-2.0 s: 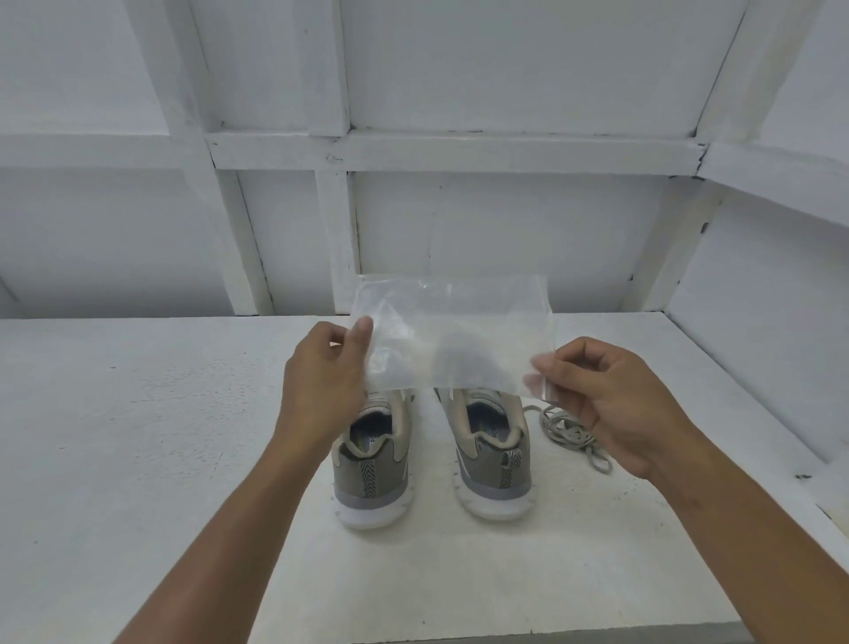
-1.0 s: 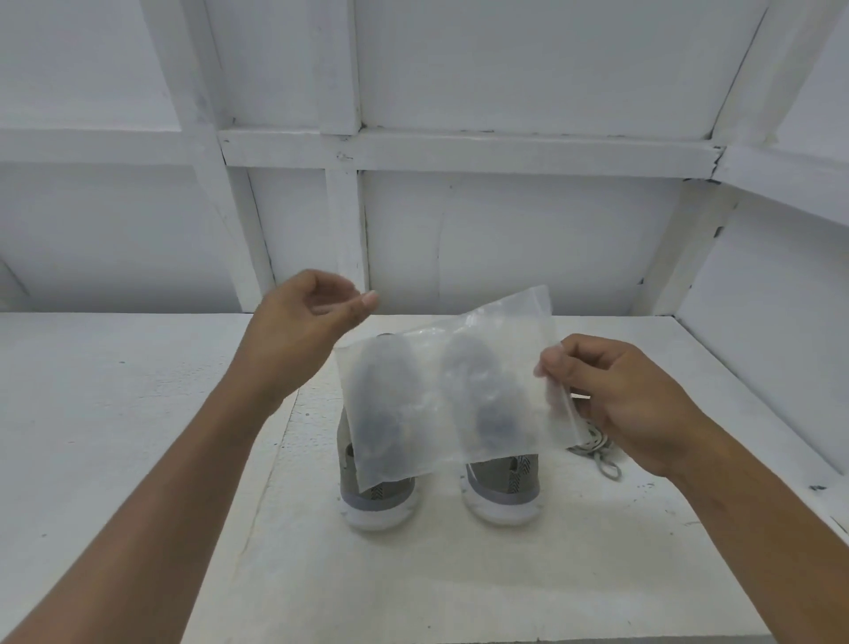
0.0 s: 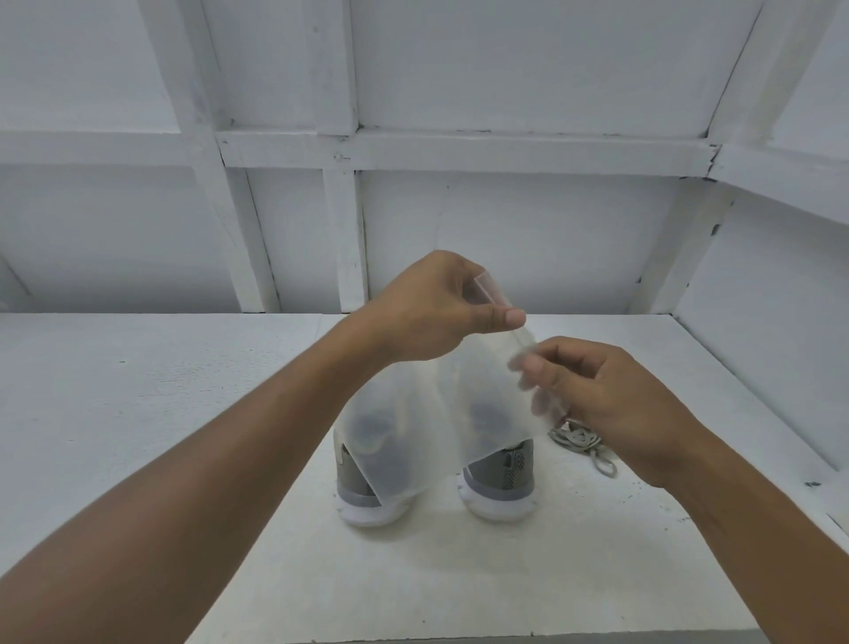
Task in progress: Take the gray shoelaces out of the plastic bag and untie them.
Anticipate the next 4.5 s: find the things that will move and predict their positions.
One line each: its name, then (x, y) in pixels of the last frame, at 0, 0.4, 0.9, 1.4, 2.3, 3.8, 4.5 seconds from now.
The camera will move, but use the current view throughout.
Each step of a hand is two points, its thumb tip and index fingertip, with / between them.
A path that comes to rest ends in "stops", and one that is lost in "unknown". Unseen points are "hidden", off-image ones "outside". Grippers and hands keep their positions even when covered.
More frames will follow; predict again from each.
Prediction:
clear plastic bag: (440, 394) (436, 388) (505, 327) (585, 247) (623, 310) (533, 348) (533, 348)
gray shoelace: (574, 434) (574, 434) (574, 434) (574, 434) (574, 434) (581, 421) (609, 303)
left hand: (527, 313)/(503, 320) (518, 303)/(491, 311) (466, 252)/(435, 243) (488, 300)/(491, 309) (520, 337)/(517, 332) (527, 337)/(532, 329) (592, 290)/(595, 314)
right hand: (521, 358)/(509, 376) (536, 380)/(534, 401) (592, 350)/(572, 358) (651, 262)/(639, 270) (627, 337)/(637, 336) (580, 404)/(583, 408) (566, 382)/(573, 368)

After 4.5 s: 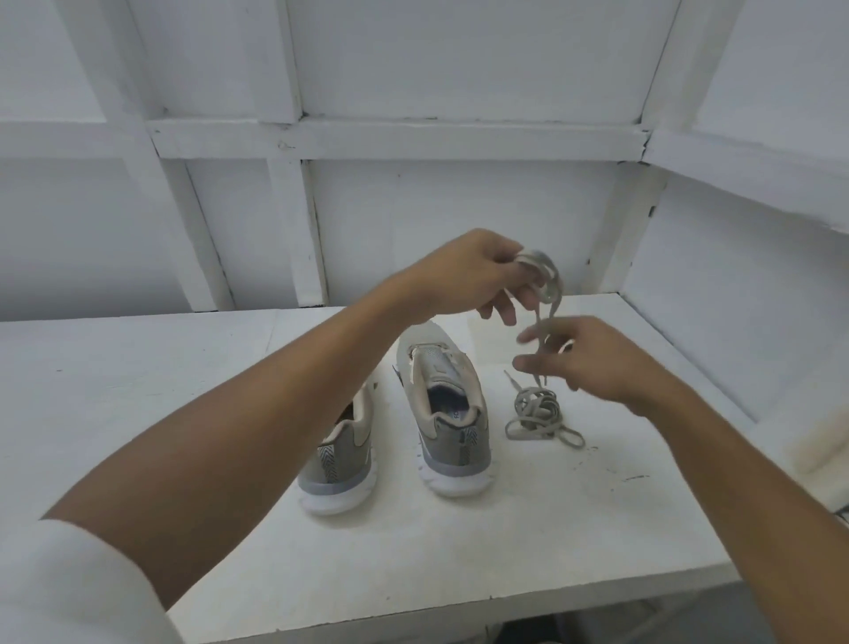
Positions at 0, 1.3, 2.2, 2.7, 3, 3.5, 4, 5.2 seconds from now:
gray shoelace: (541, 279) (389, 264) (395, 234) (368, 292) (383, 340) (388, 357) (377, 391) (382, 414)
left hand: (530, 269)/(535, 291) (391, 302)/(397, 289) (383, 191)/(396, 206) (363, 253)/(374, 273) (376, 321)/(385, 335) (394, 379)/(393, 367) (381, 293)/(401, 277) (327, 292)/(338, 288)
right hand: (512, 359)/(520, 345) (348, 176)/(344, 192) (486, 303)/(479, 321) (398, 222)/(399, 236) (380, 269)/(372, 276) (370, 265)/(358, 267) (370, 245)/(370, 266) (477, 289)/(459, 291)

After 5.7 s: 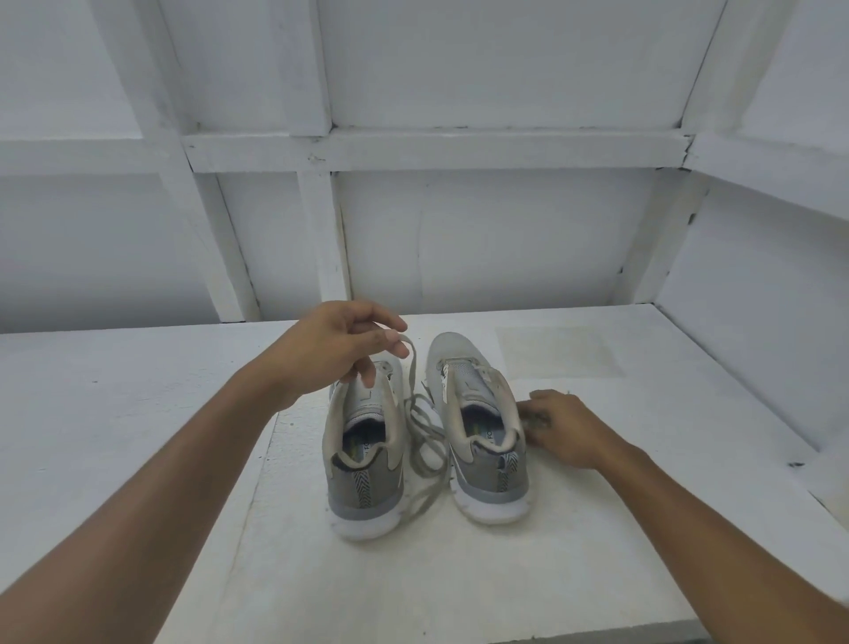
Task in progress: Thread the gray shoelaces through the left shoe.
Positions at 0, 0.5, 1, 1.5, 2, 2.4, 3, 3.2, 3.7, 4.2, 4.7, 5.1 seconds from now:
gray shoelace: (537, 420) (566, 419) (576, 417) stops
gray sneaker: (479, 425) (479, 425) (480, 426) (502, 424) (465, 389) stops
left hand: (393, 332)/(403, 331) (396, 342)/(402, 340) (408, 361)/(414, 366) (410, 370)/(414, 378) (420, 338)/(405, 346) (367, 312)/(366, 322) (381, 367)/(375, 366) (380, 367)/(375, 365) (378, 367)/(374, 365) (377, 367)/(374, 364) (376, 369)/(376, 365) (374, 370)/(379, 374)
right hand: (517, 430)/(505, 414) (553, 425)/(541, 405) (489, 387)/(481, 361) (519, 374)/(506, 355) (433, 352)/(425, 339) (424, 324)/(413, 329) (403, 347)/(400, 355) (402, 346)/(396, 353) (403, 349)/(400, 356) (403, 347)/(401, 358) (396, 357)/(390, 362) (389, 347)/(393, 370)

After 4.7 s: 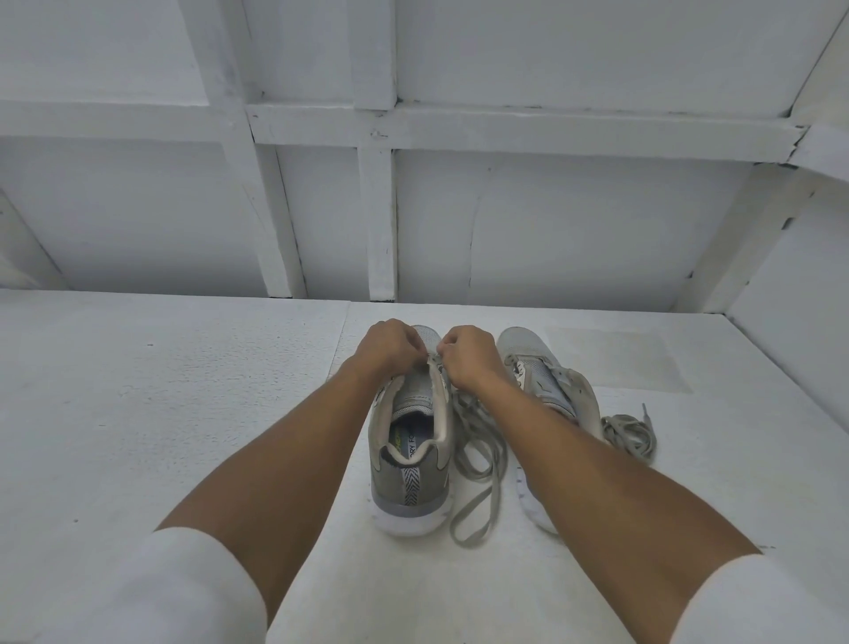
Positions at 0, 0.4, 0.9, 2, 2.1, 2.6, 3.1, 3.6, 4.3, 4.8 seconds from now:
gray shoelace: (479, 449) (479, 448) (479, 449) (477, 451) (477, 453) (477, 456) (475, 456) (420, 358) (412, 360) (406, 357)
left hand: (424, 360)/(424, 356) (421, 360)/(425, 364) (406, 332)/(397, 337) (389, 362)/(390, 363) (390, 363)/(390, 365) (392, 363)/(390, 365) (388, 360)/(388, 367) (276, 287)/(283, 275) (355, 345)/(351, 344) (247, 300)/(242, 289)
right hand: (446, 349)/(439, 354) (439, 338)/(441, 362) (421, 335)/(410, 334) (417, 359)/(411, 357) (419, 359)/(411, 356) (406, 357)/(408, 350) (406, 353)/(409, 346) (452, 370)/(444, 376) stops

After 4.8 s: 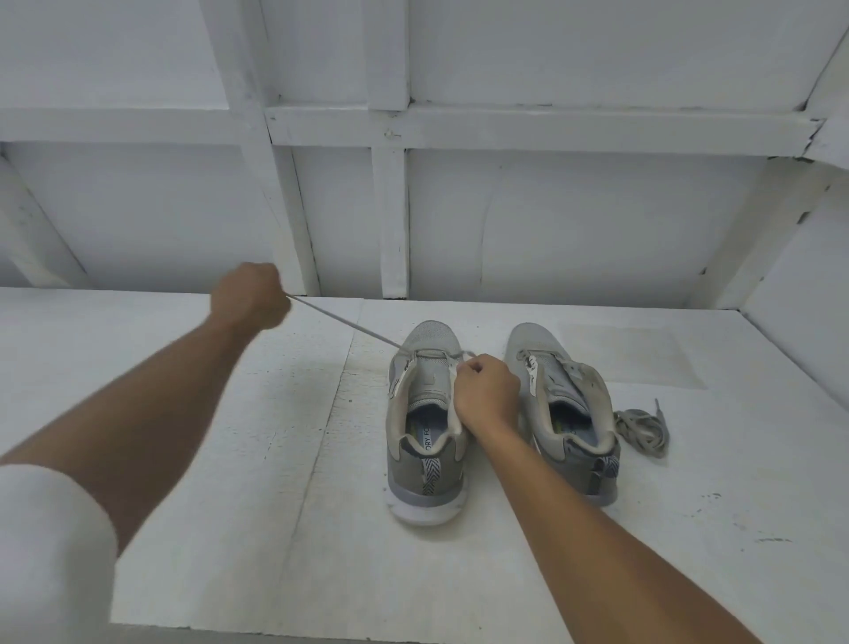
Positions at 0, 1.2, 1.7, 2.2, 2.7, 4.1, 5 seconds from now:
gray shoelace: (419, 352) (419, 353) (432, 353) (428, 352) (430, 354) (444, 356) (446, 353)
left hand: (266, 296)/(260, 286) (362, 315)/(368, 320) (413, 345)/(423, 350) (409, 332)/(414, 331) (412, 333)/(413, 337) (437, 359)/(439, 357) (448, 359)/(438, 349)
right hand: (471, 364)/(460, 372) (448, 349)/(458, 368) (456, 354)/(448, 354) (463, 337)/(454, 335) (452, 358)/(456, 363) (470, 370)/(455, 369) (454, 359)/(448, 363)

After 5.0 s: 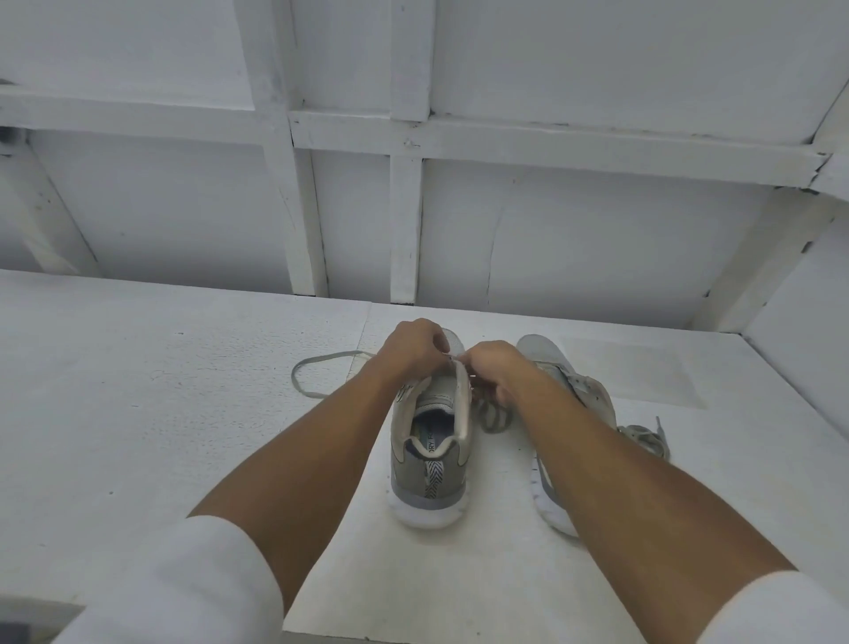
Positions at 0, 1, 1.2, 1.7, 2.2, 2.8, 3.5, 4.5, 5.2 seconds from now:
gray shoelace: (454, 360) (464, 350) (470, 352) (469, 359) (493, 414) (472, 345) (483, 387) (482, 405) (486, 436)
left hand: (455, 366)/(446, 355) (414, 358)/(405, 371) (414, 358)/(406, 370) (414, 355)/(404, 369) (467, 368)/(470, 362) (493, 258)/(498, 245) (517, 342)/(530, 325) (428, 348)/(411, 369) (403, 369)/(405, 369)
right hand: (460, 366)/(455, 369) (534, 240)/(531, 236) (472, 299)/(467, 293) (476, 335)/(488, 349) (478, 391)/(478, 381) (486, 313)/(486, 309) (537, 309)/(511, 307) (446, 304)/(443, 316) (430, 367)/(432, 371)

